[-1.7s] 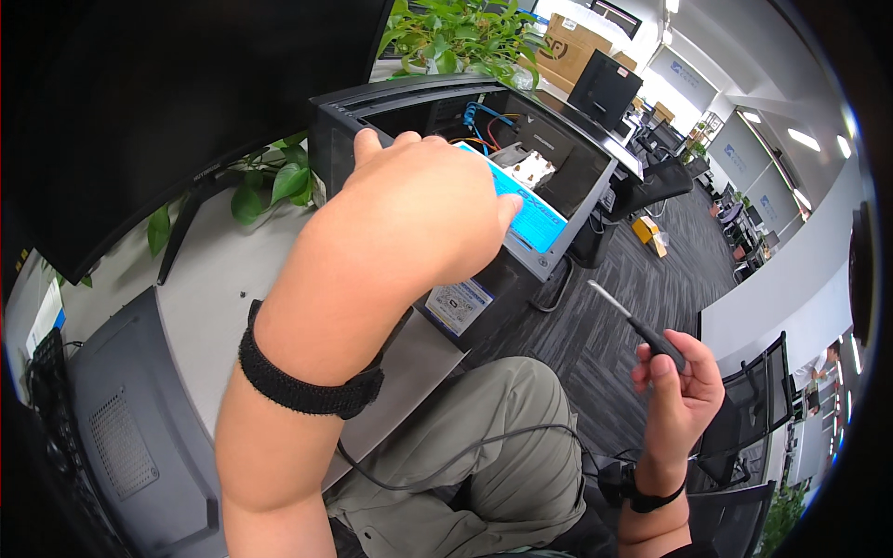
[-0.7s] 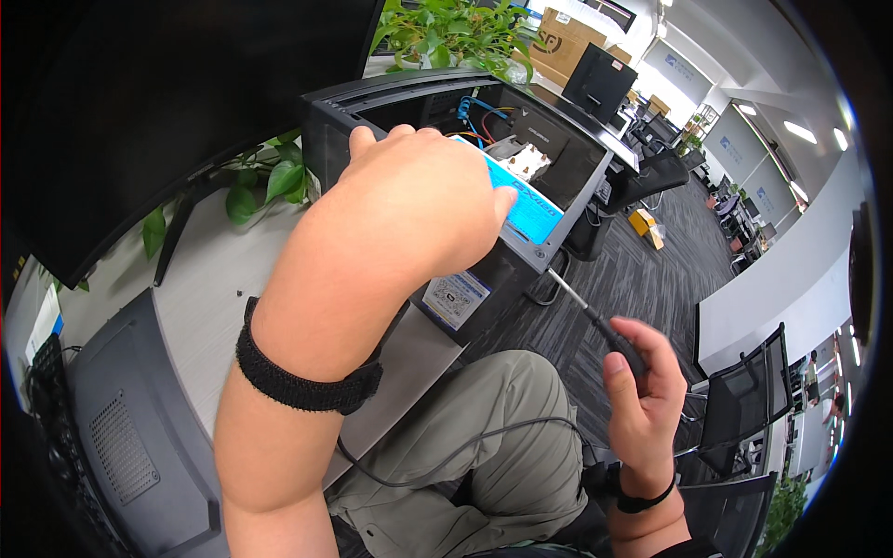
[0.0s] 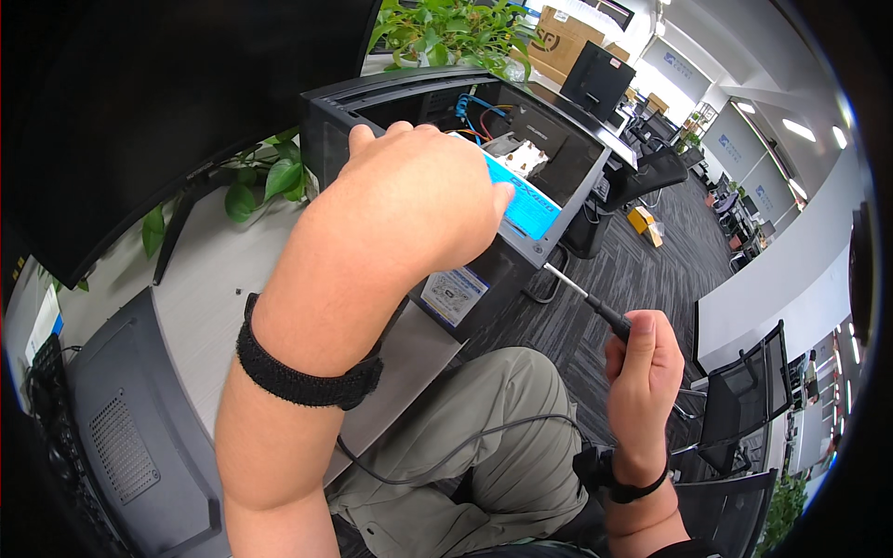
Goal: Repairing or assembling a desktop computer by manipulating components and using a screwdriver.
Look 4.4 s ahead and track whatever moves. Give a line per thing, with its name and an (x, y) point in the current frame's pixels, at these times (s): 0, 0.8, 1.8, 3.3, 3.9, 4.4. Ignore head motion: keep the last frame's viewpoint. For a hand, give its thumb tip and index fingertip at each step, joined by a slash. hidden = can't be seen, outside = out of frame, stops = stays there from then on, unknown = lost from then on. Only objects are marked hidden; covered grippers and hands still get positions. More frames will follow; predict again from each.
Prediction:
black-handled screwdriver: (596, 304) (590, 306) (591, 306) (593, 309) (585, 316) (579, 311)
right hand: (625, 322)/(625, 313) (609, 325)/(615, 322) (626, 323)/(620, 310) (608, 335)/(612, 319) (593, 345)/(615, 329) (600, 330)/(596, 325)

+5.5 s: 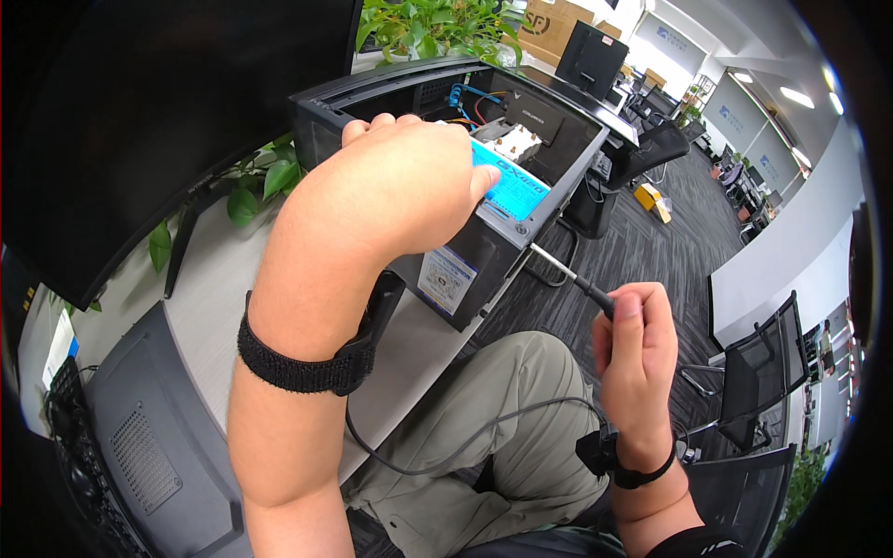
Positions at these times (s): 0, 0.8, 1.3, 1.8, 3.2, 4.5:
right hand: (613, 303)/(613, 296) (614, 311)/(606, 321) (616, 296)/(612, 307) (600, 307)/(598, 304) (624, 302)/(621, 295) (616, 312)/(610, 306)

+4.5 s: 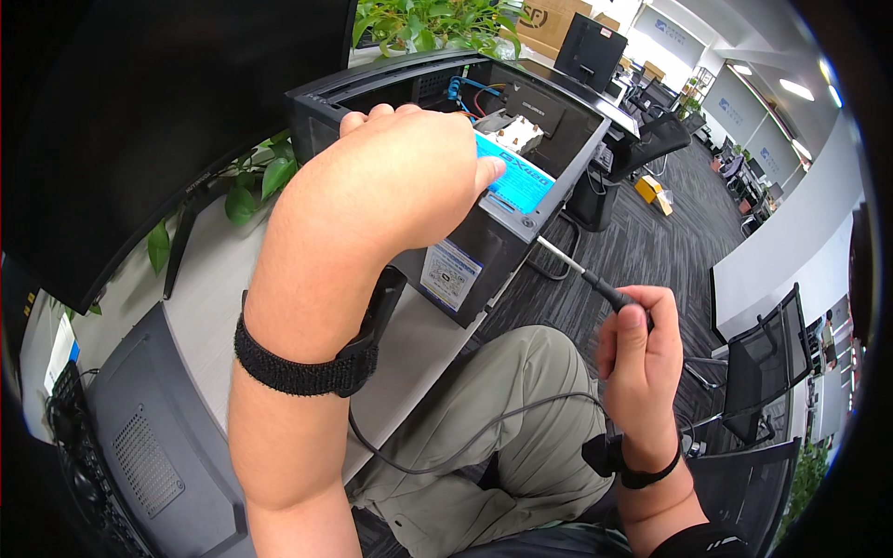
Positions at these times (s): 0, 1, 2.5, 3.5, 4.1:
left hand: (485, 169)/(438, 164) (483, 165)/(438, 155) (483, 165)/(438, 158) (486, 162)/(436, 162) (509, 208)/(453, 192)
right hand: (622, 306)/(616, 300) (628, 291)/(622, 292) (642, 280)/(628, 283) (624, 294)/(625, 291) (651, 300)/(655, 293)

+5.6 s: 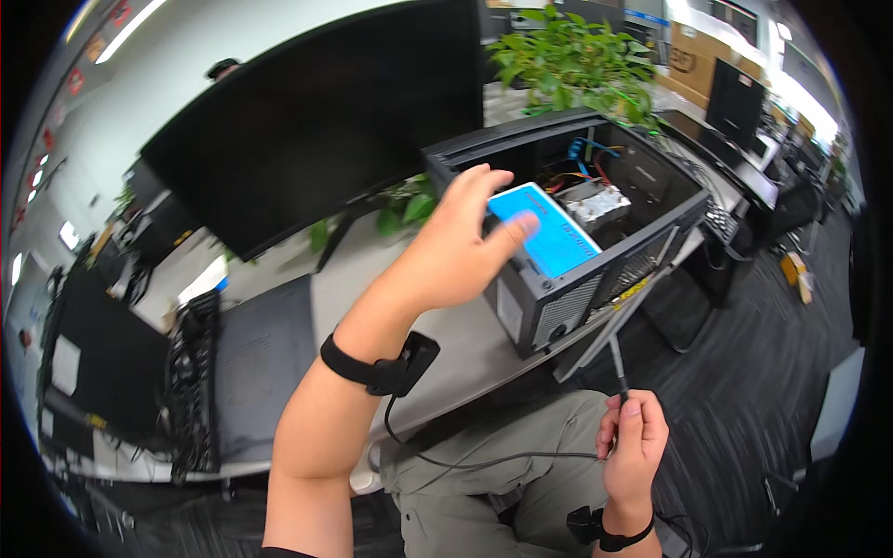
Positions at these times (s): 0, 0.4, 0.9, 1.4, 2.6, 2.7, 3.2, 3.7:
black-handled screwdriver: (622, 385) (582, 389) (558, 401) (552, 395) (667, 399) (680, 372) (644, 303) (628, 287)
small dark screw: (377, 288) (377, 288) hidden hidden hidden hidden (596, 277) hidden
left hand: (526, 223)/(504, 180) (348, 359)/(343, 351) (388, 285)/(378, 277) (411, 307)/(410, 303) (505, 300)/(496, 296) (531, 207)/(515, 195) (529, 168)/(505, 190) (528, 173)/(508, 195)
right hand: (630, 399)/(611, 404) (580, 399)/(568, 396) (556, 410)/(551, 413) (547, 402)/(546, 404) (635, 378)/(636, 371) (648, 351)/(649, 341) (613, 292)/(614, 287) (603, 277)/(609, 270)

